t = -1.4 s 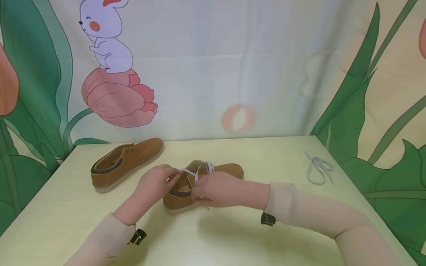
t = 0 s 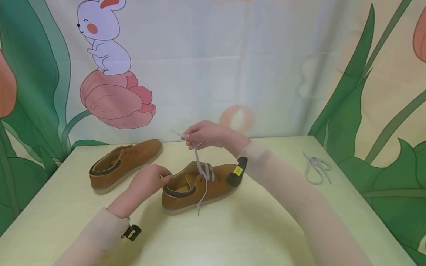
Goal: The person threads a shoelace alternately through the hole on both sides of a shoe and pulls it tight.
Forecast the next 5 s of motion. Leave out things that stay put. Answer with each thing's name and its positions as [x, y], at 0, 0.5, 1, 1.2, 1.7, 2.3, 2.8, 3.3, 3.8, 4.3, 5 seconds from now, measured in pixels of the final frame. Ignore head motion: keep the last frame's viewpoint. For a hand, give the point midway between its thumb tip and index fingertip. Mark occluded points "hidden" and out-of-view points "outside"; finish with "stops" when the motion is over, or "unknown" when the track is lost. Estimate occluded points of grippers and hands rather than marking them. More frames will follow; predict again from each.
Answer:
light gray shoelace: [203, 170] [209, 172] [208, 181] [208, 182] [209, 183] [210, 182] [207, 174] [204, 172] [207, 174] stops
left hand: [172, 173] [185, 160] [188, 162] [187, 162] [187, 162] [187, 163] [186, 164] [187, 164] [184, 162] [188, 170] [195, 176]
right hand: [182, 139] [200, 149] [200, 164] [199, 164] [197, 164] [190, 162] [186, 151] [180, 127] [177, 129] [201, 184] [206, 196]

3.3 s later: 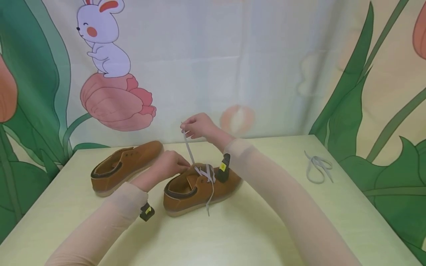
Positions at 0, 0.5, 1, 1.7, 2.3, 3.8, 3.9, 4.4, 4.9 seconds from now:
light gray shoelace: [205, 173] [207, 175] [206, 174] [207, 176] [206, 172] [200, 169] [199, 169] [206, 177] [207, 182]
left hand: [187, 165] [184, 163] [189, 172] [196, 177] stops
right hand: [180, 128] [177, 130] [202, 185] [207, 197] [201, 163] [195, 174] [197, 174] [213, 191] [216, 212]

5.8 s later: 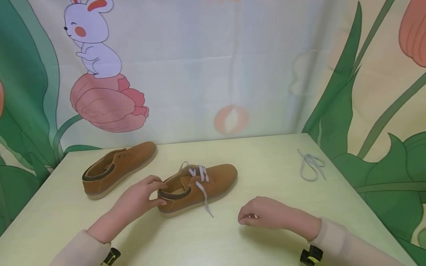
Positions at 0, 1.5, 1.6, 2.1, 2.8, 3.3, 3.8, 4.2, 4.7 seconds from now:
brown suede shoe: [198, 190] [226, 168] [230, 166] [248, 158] [260, 149] [263, 146] stops
left hand: [167, 189] [198, 167] [201, 164] [218, 154] [232, 145] [235, 143] [217, 143] [161, 155] [117, 169]

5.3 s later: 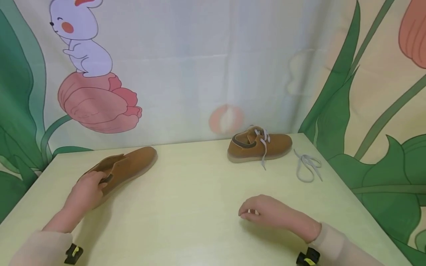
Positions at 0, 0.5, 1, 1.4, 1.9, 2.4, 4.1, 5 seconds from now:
brown suede shoe: [118, 173] [140, 180] [163, 184] [186, 188] [207, 191] stops
light gray shoelace: [308, 166] [308, 166] [308, 166] [308, 166] [308, 166] [308, 166] [305, 166] [272, 180]
left hand: [114, 176] [132, 186] [150, 191] [169, 195] [187, 196] [196, 190] [198, 192] [200, 187]
right hand: [234, 207] [233, 204] [234, 203] [235, 203] [236, 204] [256, 172] [294, 161] [241, 176]

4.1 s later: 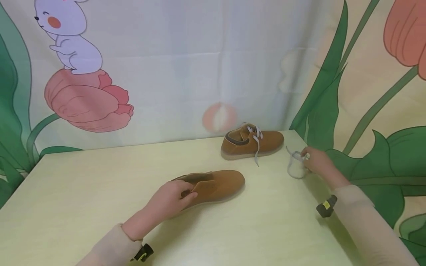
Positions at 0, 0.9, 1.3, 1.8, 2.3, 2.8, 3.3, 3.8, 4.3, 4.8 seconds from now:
light gray shoelace: [297, 162] [265, 176] [243, 203] [244, 205] [251, 205] [253, 203] [253, 203] [252, 203] [245, 202] [222, 201]
left hand: [192, 190] [194, 185] [200, 183] [203, 184] [200, 181] [199, 181] [200, 182] [194, 186] stops
right hand: [286, 157] [234, 173] [208, 171] [217, 174] [219, 182] [213, 185] [211, 183] [207, 181] [206, 177] [215, 149]

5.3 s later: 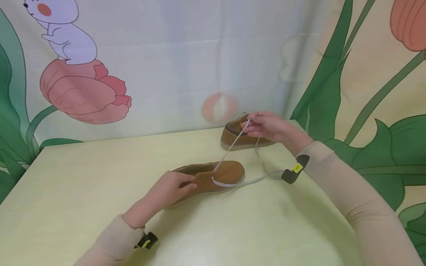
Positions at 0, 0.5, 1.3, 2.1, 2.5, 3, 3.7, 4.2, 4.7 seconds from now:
light gray shoelace: [230, 174] [228, 169] [229, 169] [230, 182] [230, 182] [228, 182] [224, 180] [220, 175] [216, 170]
left hand: [193, 181] [194, 179] [188, 159] [183, 160] [181, 159] [182, 161] [186, 162] [187, 162] [184, 163]
right hand: [239, 121] [260, 114] [248, 124] [211, 159] [209, 161] [206, 160] [201, 158] [201, 157] [207, 140]

